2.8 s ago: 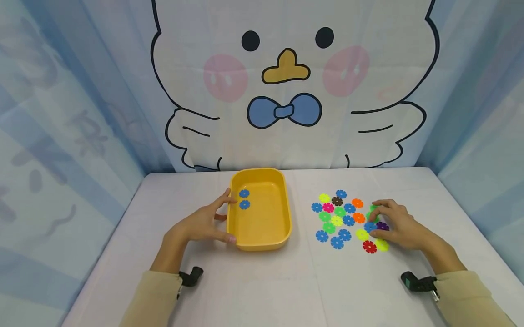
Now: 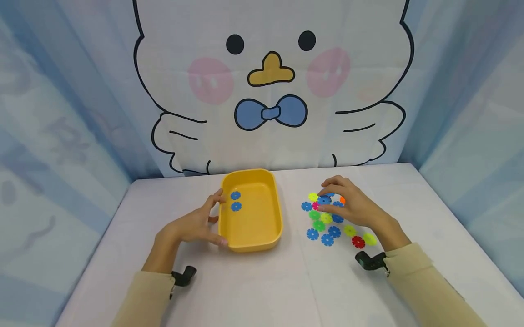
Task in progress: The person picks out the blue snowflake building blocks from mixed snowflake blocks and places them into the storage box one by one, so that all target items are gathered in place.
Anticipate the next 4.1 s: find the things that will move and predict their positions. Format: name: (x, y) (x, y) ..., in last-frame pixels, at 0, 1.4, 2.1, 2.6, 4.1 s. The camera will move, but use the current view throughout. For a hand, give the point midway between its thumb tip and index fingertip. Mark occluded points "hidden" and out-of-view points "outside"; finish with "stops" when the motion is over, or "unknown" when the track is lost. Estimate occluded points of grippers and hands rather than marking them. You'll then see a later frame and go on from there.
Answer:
blue snowflake block: (324, 201) (276, 187) (248, 191) (238, 198) (235, 212)
right hand: (320, 203) (272, 190) (244, 194) (235, 202) (232, 214)

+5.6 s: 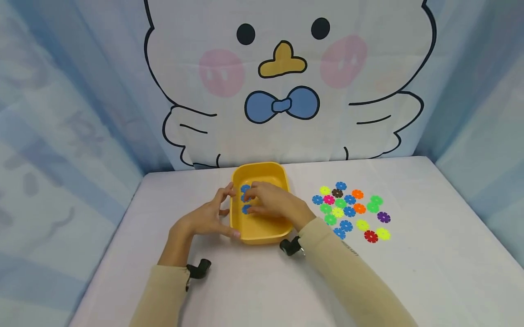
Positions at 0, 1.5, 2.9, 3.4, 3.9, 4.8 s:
blue snowflake block: (339, 233) (339, 233) (339, 233) (339, 233) (339, 234) (323, 217)
right hand: (249, 207) (315, 211) (336, 235) (336, 234) (334, 237) (318, 220)

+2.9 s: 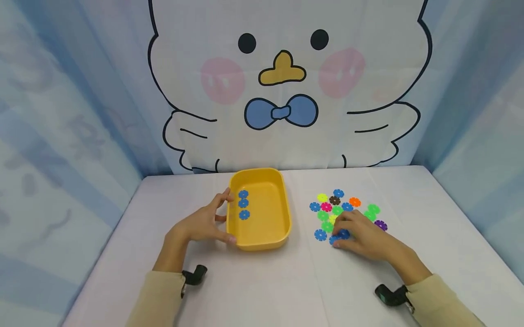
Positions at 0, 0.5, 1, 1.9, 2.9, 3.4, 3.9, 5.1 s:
blue snowflake block: (335, 241) (335, 241) (336, 241) (320, 224) (291, 203) (276, 208) (264, 209) (243, 215)
right hand: (333, 242) (332, 241) (331, 243) (315, 227) (287, 206) (273, 209) (261, 210) (241, 217)

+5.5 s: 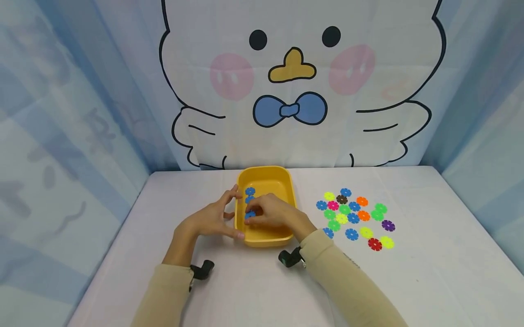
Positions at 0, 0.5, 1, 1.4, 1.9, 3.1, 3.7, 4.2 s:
right hand: (247, 218) (247, 219) (248, 223) (248, 222) (260, 219) (299, 210) (318, 217) (328, 226)

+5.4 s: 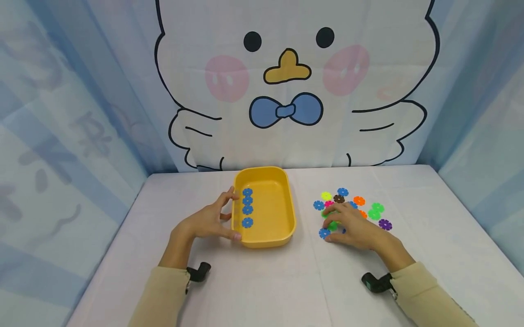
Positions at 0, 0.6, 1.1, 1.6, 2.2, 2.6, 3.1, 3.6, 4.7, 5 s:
blue snowflake block: (324, 233) (324, 234) (324, 234) (319, 229) (307, 215) (297, 211) (278, 204) (263, 203) (250, 219) (248, 224)
right hand: (325, 234) (324, 233) (320, 235) (316, 232) (304, 218) (294, 214) (276, 207) (261, 205) (249, 221) (246, 228)

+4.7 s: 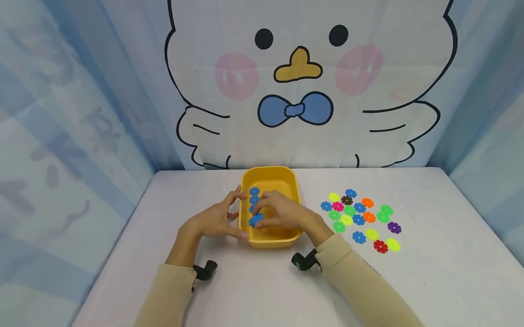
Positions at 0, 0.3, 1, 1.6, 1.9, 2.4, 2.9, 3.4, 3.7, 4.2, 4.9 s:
blue snowflake block: (258, 219) (256, 224) (254, 233) stops
right hand: (256, 221) (254, 228) (250, 232) (267, 225) (274, 220) (292, 214) (314, 204) (326, 205) (327, 205) (338, 200) (351, 206)

